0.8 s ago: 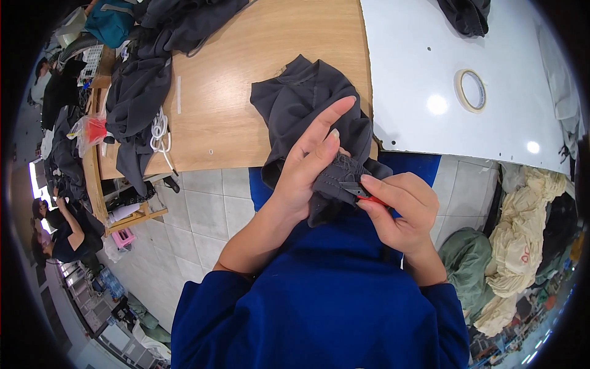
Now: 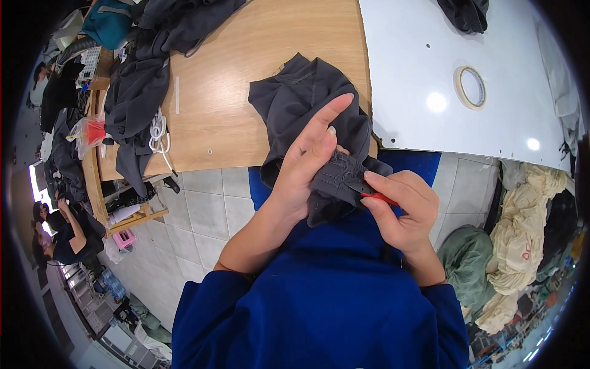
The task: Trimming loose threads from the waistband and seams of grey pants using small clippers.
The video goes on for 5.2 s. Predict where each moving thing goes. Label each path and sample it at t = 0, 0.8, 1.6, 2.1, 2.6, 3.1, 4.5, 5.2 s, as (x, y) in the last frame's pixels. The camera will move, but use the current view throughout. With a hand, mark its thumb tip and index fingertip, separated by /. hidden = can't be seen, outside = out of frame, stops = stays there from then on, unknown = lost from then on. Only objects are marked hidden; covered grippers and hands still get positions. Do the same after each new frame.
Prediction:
red thread clippers: (372, 193) (374, 194) (373, 189) (381, 185) (394, 141) (386, 156) (390, 160) (377, 164)
left hand: (332, 129)/(342, 100) (333, 135)/(349, 103) (336, 130)/(350, 102) (332, 137)/(361, 111) (353, 164)/(358, 154) (332, 131)/(332, 130) (344, 132)/(342, 135) (354, 142)/(351, 145)
right hand: (363, 199)/(370, 176) (366, 203)/(373, 177) (363, 197)/(367, 175) (356, 191)/(364, 156) (370, 134)/(370, 132) (374, 162)/(373, 138) (380, 171)/(381, 146) (374, 175)/(371, 153)

